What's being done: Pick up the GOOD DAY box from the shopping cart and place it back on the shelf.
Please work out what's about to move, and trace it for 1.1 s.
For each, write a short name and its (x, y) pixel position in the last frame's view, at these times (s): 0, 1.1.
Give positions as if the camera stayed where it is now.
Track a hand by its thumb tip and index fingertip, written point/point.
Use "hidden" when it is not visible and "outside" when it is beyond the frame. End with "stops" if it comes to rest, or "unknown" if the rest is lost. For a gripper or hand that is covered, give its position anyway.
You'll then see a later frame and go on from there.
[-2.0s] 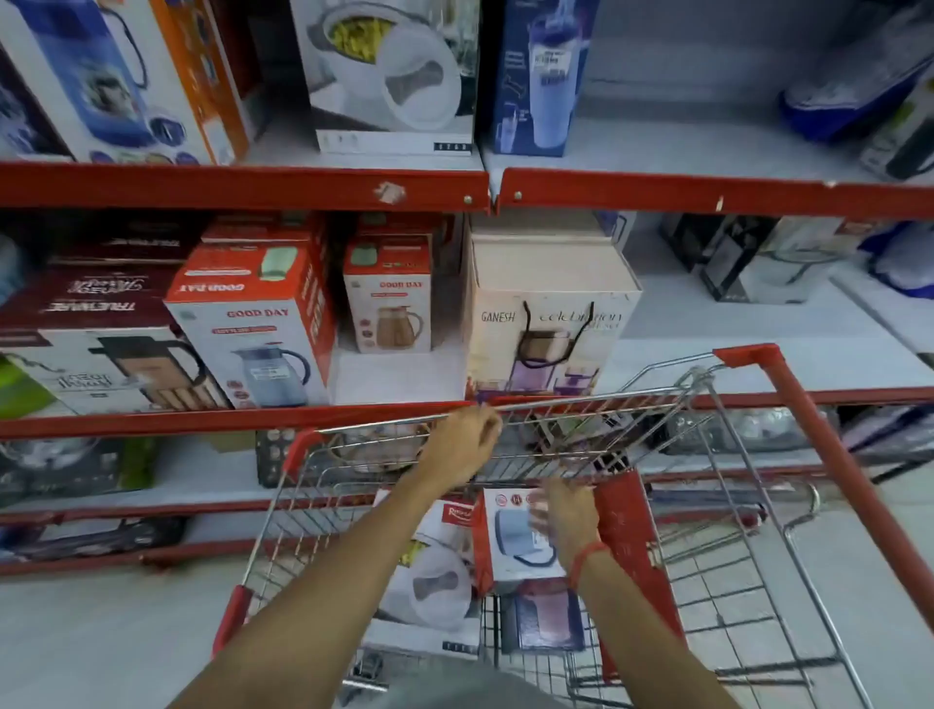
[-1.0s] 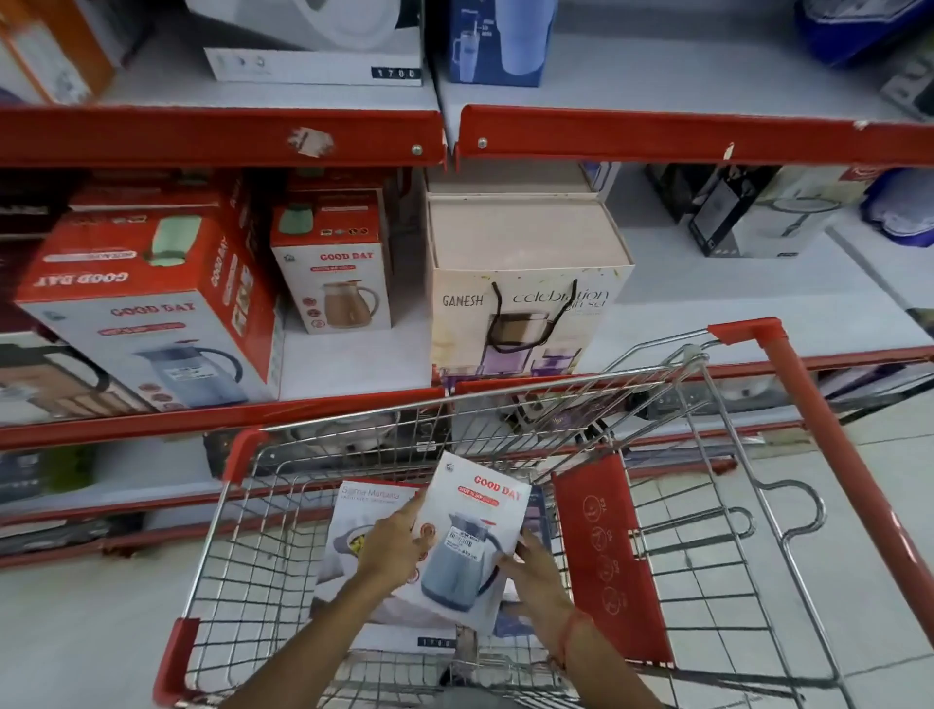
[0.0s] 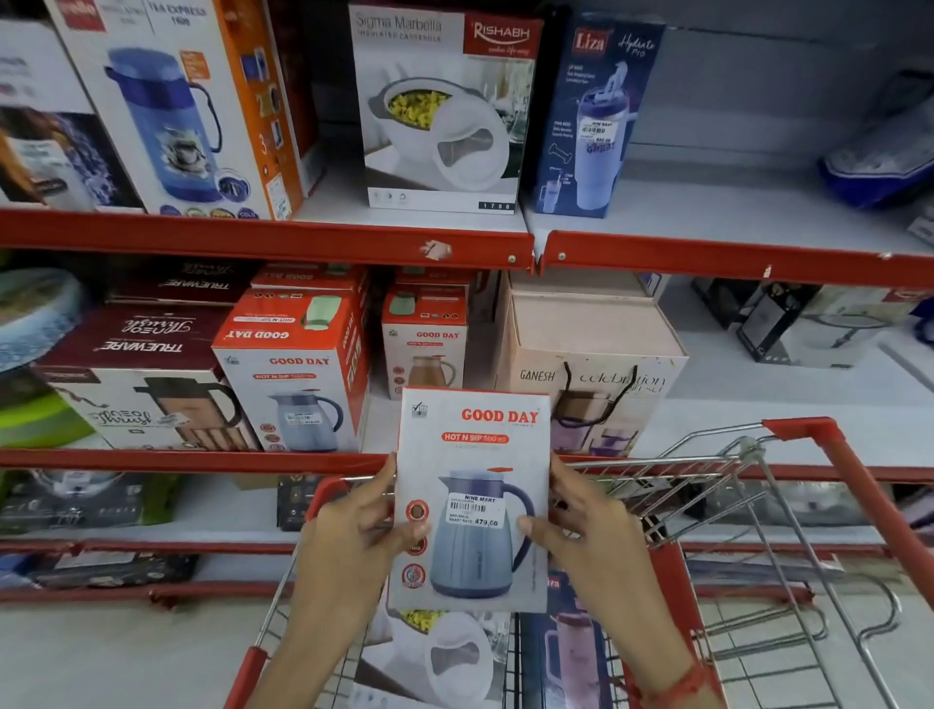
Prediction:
red and white GOOD DAY jug box: (471, 500) (426, 390)
left hand: (425, 528)/(407, 451) (385, 428)/(374, 414)
right hand: (518, 527)/(528, 445) (460, 426)/(475, 408)

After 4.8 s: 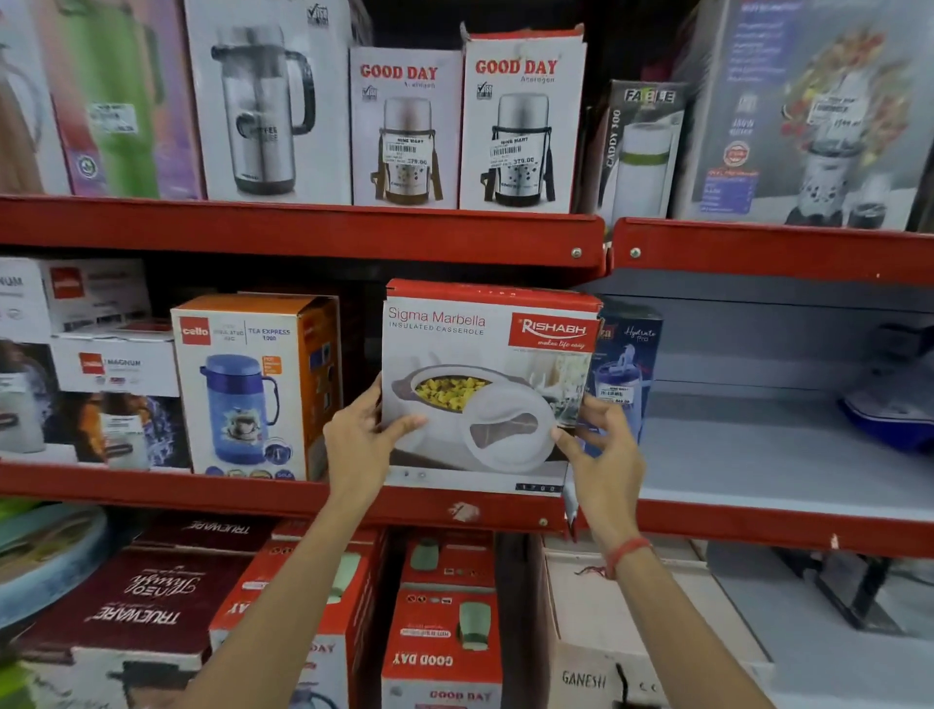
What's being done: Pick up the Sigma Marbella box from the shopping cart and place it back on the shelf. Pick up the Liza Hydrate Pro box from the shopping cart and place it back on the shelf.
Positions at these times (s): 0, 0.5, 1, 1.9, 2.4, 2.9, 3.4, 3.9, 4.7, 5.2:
blue Liza Hydrate Pro box with pink tumbler: outside outside outside outside outside outside outside outside (654, 401) (648, 411)
left hand: (424, 419)/(392, 372) (421, 437)/(393, 392) (435, 548)/(441, 538) outside outside outside outside outside/(537, 696) (616, 426)/(592, 397) (583, 416)/(574, 385)
right hand: (553, 432)/(573, 404) (544, 447)/(563, 410) (566, 590)/(558, 578) outside outside outside outside outside/(711, 693) (688, 431)/(703, 394) (676, 411)/(691, 380)

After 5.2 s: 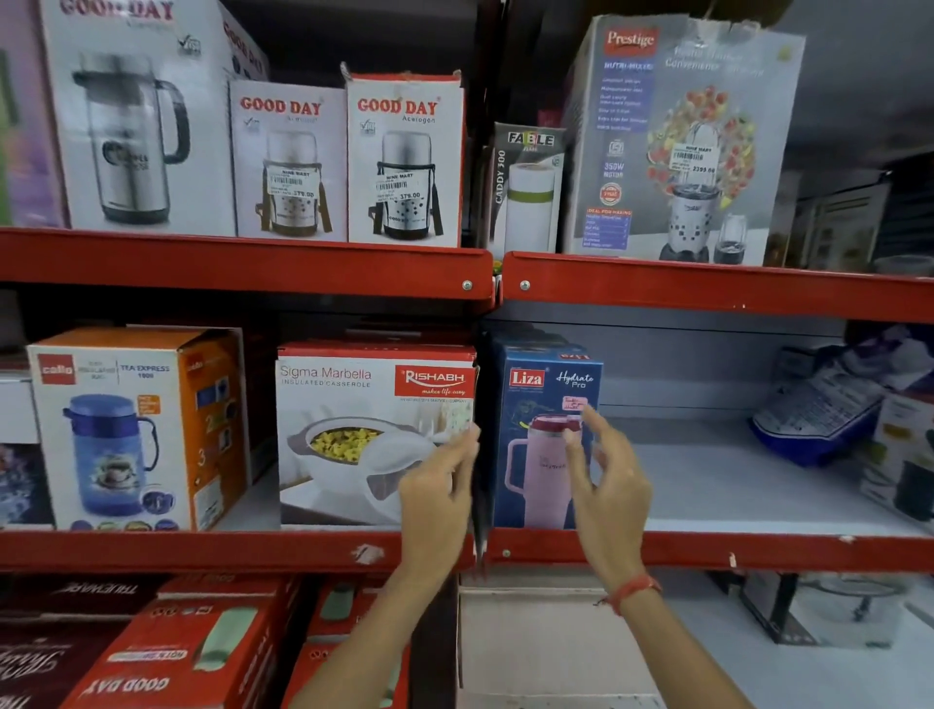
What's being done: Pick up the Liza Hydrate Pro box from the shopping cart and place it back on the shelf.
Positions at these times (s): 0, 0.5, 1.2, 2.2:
red and white GOOD DAY jug box: (336, 678) (336, 678) (336, 678) outside
left hand: (477, 449)/(469, 418) (289, 447)/(275, 429) (519, 481)/(484, 456) (265, 701)/outside
right hand: (567, 440)/(585, 409) (432, 472)/(472, 434) (552, 465)/(579, 443) outside/(396, 697)

